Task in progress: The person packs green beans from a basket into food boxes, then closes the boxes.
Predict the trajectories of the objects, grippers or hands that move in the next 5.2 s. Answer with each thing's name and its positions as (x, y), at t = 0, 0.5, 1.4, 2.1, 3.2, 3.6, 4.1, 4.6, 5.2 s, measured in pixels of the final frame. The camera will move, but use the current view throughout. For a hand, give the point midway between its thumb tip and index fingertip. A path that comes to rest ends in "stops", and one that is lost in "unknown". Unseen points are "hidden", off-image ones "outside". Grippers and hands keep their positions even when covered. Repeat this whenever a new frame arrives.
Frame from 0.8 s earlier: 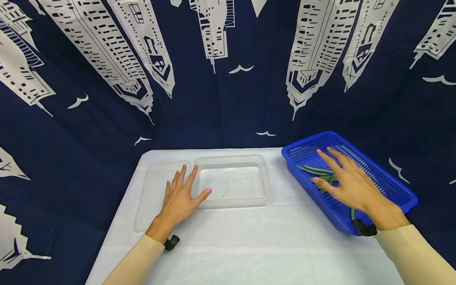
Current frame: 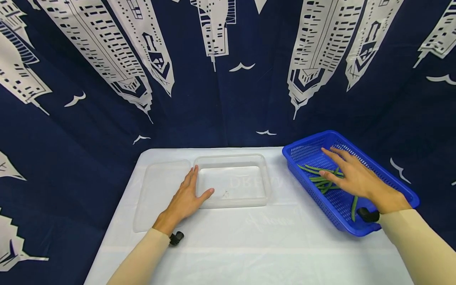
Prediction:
green bean: (316, 172) (316, 172) (315, 173) (316, 172) (313, 154) (298, 152) (273, 154) (248, 158) (228, 163)
right hand: (325, 160) (321, 167) (318, 171) (317, 171) (320, 156) (306, 154) (284, 157) (259, 161) (242, 165)

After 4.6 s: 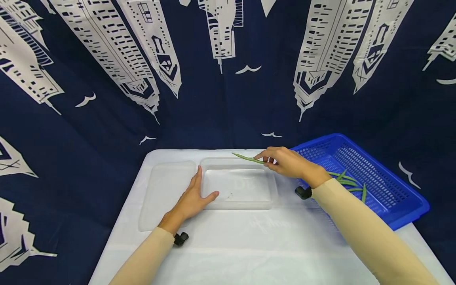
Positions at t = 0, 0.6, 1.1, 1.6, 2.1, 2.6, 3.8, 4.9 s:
green bean: (253, 160) (234, 164) (226, 170) (223, 172) (224, 173) stops
right hand: (264, 162) (247, 166) (238, 171) (233, 172) (235, 174) (237, 173) (261, 161) (318, 164)

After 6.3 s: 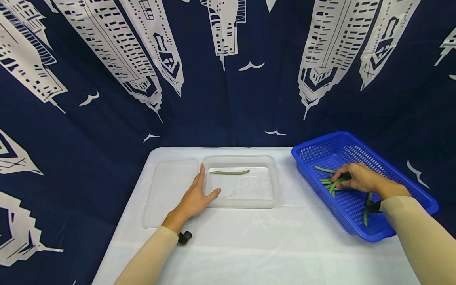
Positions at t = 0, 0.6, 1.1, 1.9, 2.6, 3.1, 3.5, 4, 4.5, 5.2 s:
green bean: (338, 181) (336, 177) (336, 173) (326, 161) (311, 156) (294, 157) (280, 160) (263, 163) (247, 166) (234, 165)
right hand: (339, 186) (338, 181) (336, 176) (328, 162) (313, 156) (295, 157) (281, 160) (265, 164) (250, 167) (236, 165)

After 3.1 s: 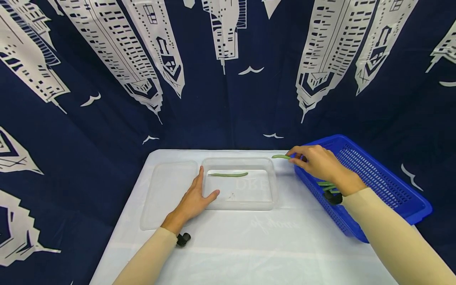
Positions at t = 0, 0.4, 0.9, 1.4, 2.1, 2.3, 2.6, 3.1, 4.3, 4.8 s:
green bean: (292, 159) (278, 162) (262, 165) (246, 168) (233, 167) (231, 167) (231, 168) stops
right hand: (293, 159) (280, 162) (263, 166) (249, 168) (235, 167) (232, 168) (232, 168) (232, 167) (246, 161) (266, 159)

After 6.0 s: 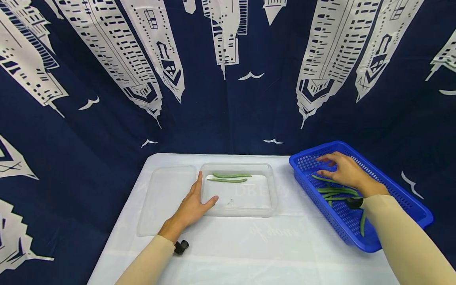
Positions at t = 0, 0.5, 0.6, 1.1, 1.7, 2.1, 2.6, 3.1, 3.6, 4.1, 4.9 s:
green bean: (332, 181) (332, 181) (332, 181) (332, 182) (333, 181) (334, 176) (330, 172) (322, 169) (310, 166) (298, 166) (280, 171)
right hand: (321, 167) (330, 176) (331, 178) (336, 182) (338, 180) (338, 176) (334, 172) (327, 168) (314, 166) (302, 166) (284, 170)

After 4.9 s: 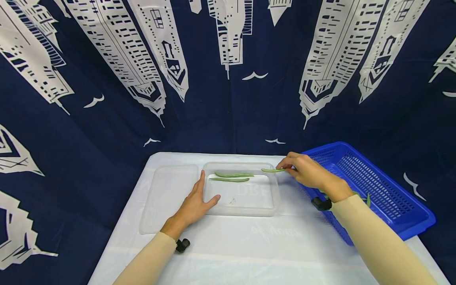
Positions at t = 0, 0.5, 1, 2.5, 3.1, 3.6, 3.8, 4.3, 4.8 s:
green bean: (283, 170) (273, 173) (262, 175) (233, 182) stops
right hand: (286, 170) (277, 172) (266, 174) (236, 182) (237, 179) (245, 178) (253, 176) (280, 173) (308, 173)

